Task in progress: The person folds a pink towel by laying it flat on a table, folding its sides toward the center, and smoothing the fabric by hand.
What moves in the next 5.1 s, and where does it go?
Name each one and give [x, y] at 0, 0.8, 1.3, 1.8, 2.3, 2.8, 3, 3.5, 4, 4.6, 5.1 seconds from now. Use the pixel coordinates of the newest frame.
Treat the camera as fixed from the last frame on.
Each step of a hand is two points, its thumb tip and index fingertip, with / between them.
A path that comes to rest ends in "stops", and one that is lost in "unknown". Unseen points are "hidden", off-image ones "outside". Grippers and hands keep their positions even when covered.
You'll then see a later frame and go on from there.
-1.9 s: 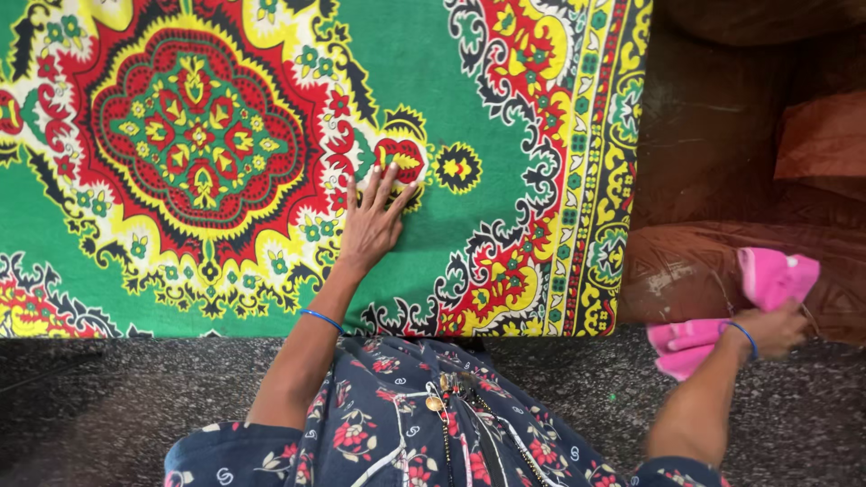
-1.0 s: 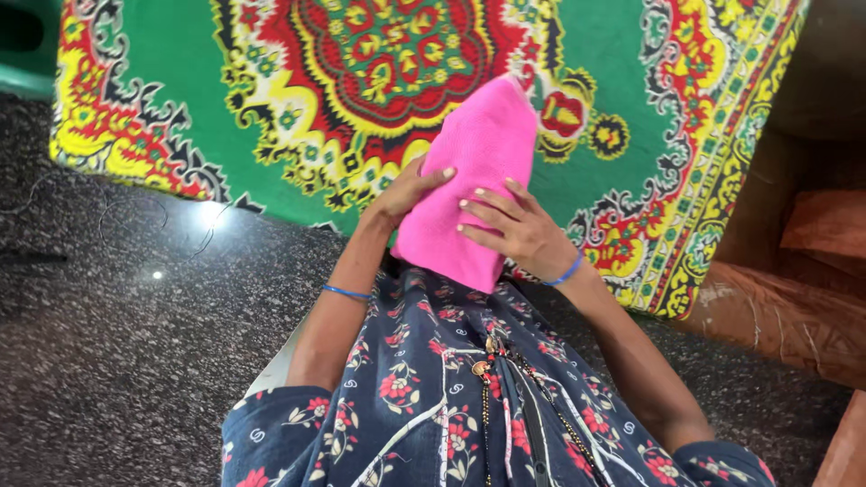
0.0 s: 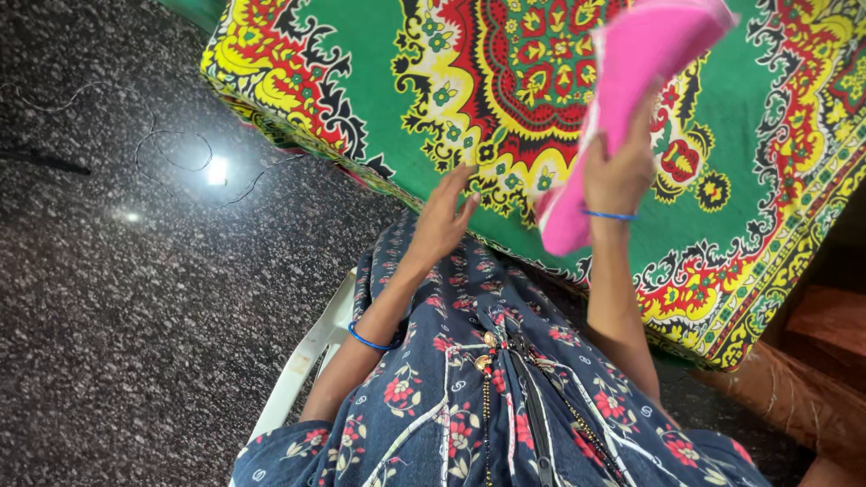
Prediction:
pink towel with white stripe: [626, 108] [500, 139] [517, 121] [496, 96] [518, 106] [533, 118] [465, 98] [368, 116] [584, 106] [435, 96] [605, 107]
left hand: [477, 197]/[471, 167] [467, 185]/[476, 147] [524, 180]/[537, 140] [430, 86]/[391, 52] [393, 139]/[387, 106] [298, 109]/[277, 82] [277, 113]/[253, 89] [277, 129]/[248, 105] [269, 130]/[241, 107] [359, 90]/[333, 52] [359, 77]/[331, 38]
right hand: [604, 137]/[659, 86] [533, 121]/[562, 86] [649, 111]/[632, 100] [544, 99]/[576, 47] [469, 145]/[476, 75] [515, 112]/[512, 64] [455, 102]/[452, 45] [354, 105]/[315, 78] [585, 87]/[616, 42] [424, 94]/[404, 44] [609, 91]/[651, 51]

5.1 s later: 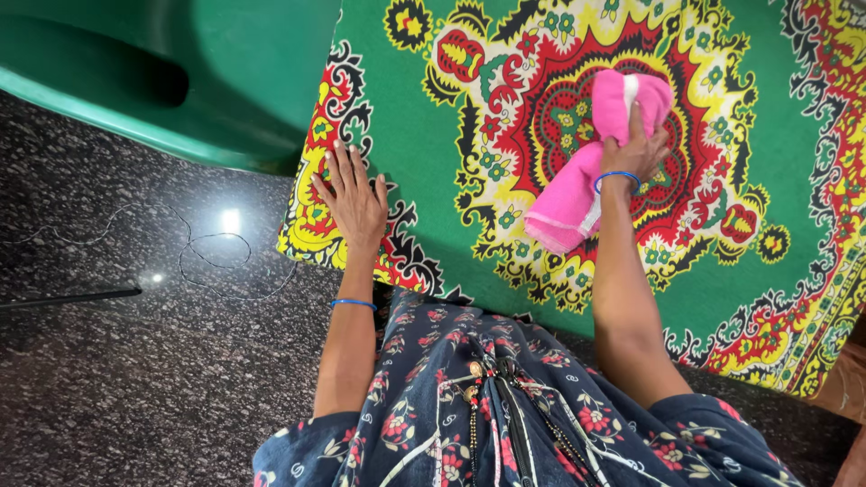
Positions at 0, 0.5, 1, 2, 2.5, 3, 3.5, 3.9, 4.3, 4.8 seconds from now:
pink towel with white stripe: [602, 156] [448, 135] [479, 99] [460, 75] [602, 49] outside outside outside outside [627, 55]
left hand: [379, 175]/[351, 146] [386, 131]/[353, 108] [379, 117]/[354, 79] [405, 54]/[388, 9] [404, 40]/outside [402, 40]/outside [399, 34]/outside [399, 40]/outside [397, 44]/outside [395, 47]/outside
right hand: [603, 142]/[633, 103] [420, 138]/[403, 84] [461, 97]/[459, 42] [450, 76]/[444, 1] [598, 39]/outside outside outside outside outside [622, 32]/outside

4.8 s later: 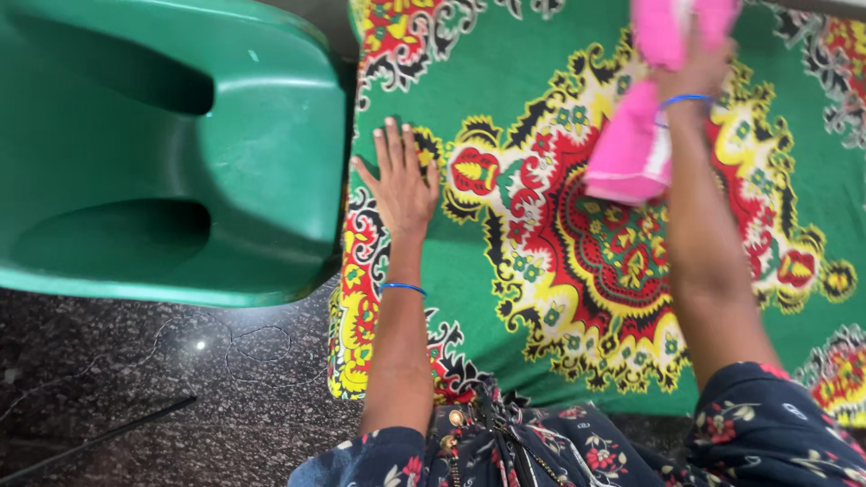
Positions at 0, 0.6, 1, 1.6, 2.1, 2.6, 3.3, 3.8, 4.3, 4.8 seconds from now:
pink towel with white stripe: [659, 95] [624, 171] [707, 241] [558, 286] [685, 319] [571, 361] [681, 361] [598, 378] [706, 408] [553, 397]
left hand: [430, 161]/[404, 125] [432, 169]/[406, 132] [435, 176]/[411, 141] [497, 300]/[486, 268] [497, 303]/[488, 270] [504, 331]/[492, 299] [500, 325]/[488, 295] [497, 323]/[483, 292] [494, 326]/[481, 295] [459, 333]/[447, 306]
right hand: [648, 74]/[703, 8] [619, 162]/[646, 111] [715, 227]/[759, 194] [545, 286]/[556, 240] [679, 314]/[718, 280] [549, 364]/[552, 321] [675, 354]/[707, 320] [583, 377]/[588, 339] [695, 401]/[727, 368] [533, 390]/[518, 365]

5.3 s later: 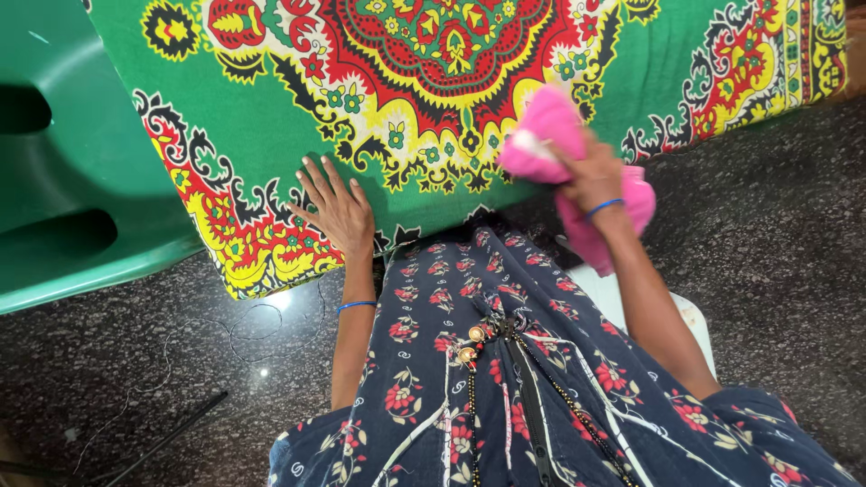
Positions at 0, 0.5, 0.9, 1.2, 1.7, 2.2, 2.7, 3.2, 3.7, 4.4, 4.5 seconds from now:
pink towel with white stripe: [578, 176] [598, 152] [565, 155] [687, 135] [582, 142] [695, 104] [677, 87] [655, 81] [829, 58] [578, 88] [590, 76]
left hand: [350, 180]/[322, 157] [384, 161]/[359, 136] [453, 154]/[434, 123] [447, 154]/[430, 124] [478, 132]/[458, 102] [478, 125]/[459, 96] [494, 110]/[474, 81] [502, 96]/[484, 63] stops
right hand: [570, 189]/[549, 143] [582, 162]/[585, 106] [556, 166]/[535, 120] [670, 137]/[685, 82] [574, 150]/[557, 106] [678, 111]/[690, 53] [663, 89]/[675, 29] [648, 84]/[639, 30] [830, 48]/outside [554, 101]/[527, 56] [574, 84]/[551, 38]

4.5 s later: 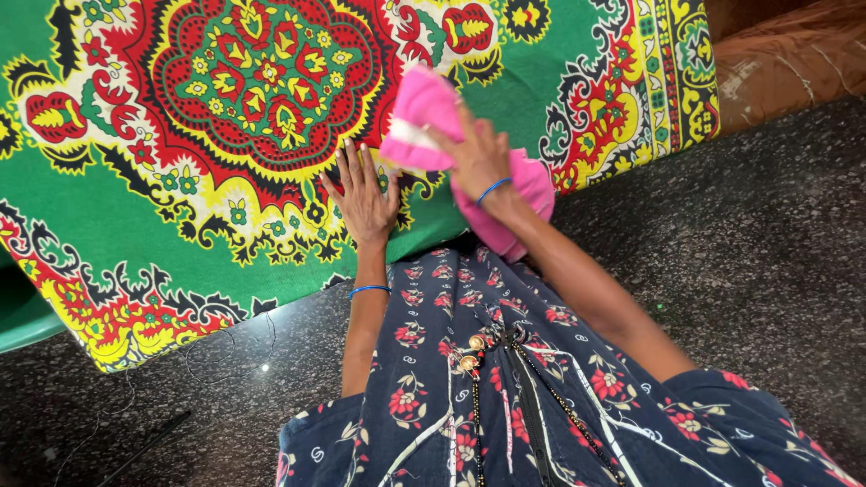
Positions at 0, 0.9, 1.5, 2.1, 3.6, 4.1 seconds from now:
pink towel with white stripe: [468, 162] [517, 115] [539, 93] [495, 69] [526, 77] [705, 22]
left hand: [392, 176]/[362, 146] [390, 156]/[364, 125] [378, 133]/[351, 100] [382, 130]/[353, 97] [420, 94]/[394, 58] [415, 93]/[391, 55]
right hand: [456, 168]/[426, 128] [512, 110]/[501, 56] [527, 92]/[523, 35] [484, 70]/[481, 2] [516, 82]/[495, 25] [698, 12]/outside

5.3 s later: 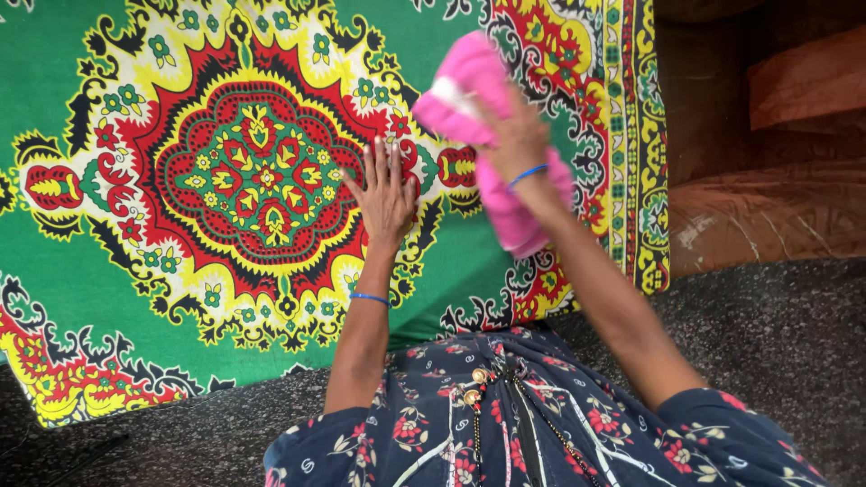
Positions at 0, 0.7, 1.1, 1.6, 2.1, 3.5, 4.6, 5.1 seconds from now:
pink towel with white stripe: [495, 142] [607, 85] [574, 68] [507, 87] [503, 140] [511, 131] [511, 131] [526, 140]
left hand: [410, 175]/[392, 144] [404, 150]/[389, 115] [405, 147]/[390, 113] [407, 126]/[385, 92] [407, 119]/[384, 84] [412, 103]/[386, 61] [416, 113]/[387, 71] [424, 122]/[395, 87]
right hand: [486, 145]/[473, 93] [603, 79]/[617, 23] [568, 65]/[570, 2] [497, 83]/[482, 28] [515, 75]/[515, 46] outside [507, 128]/[502, 62] [499, 170]/[501, 92]

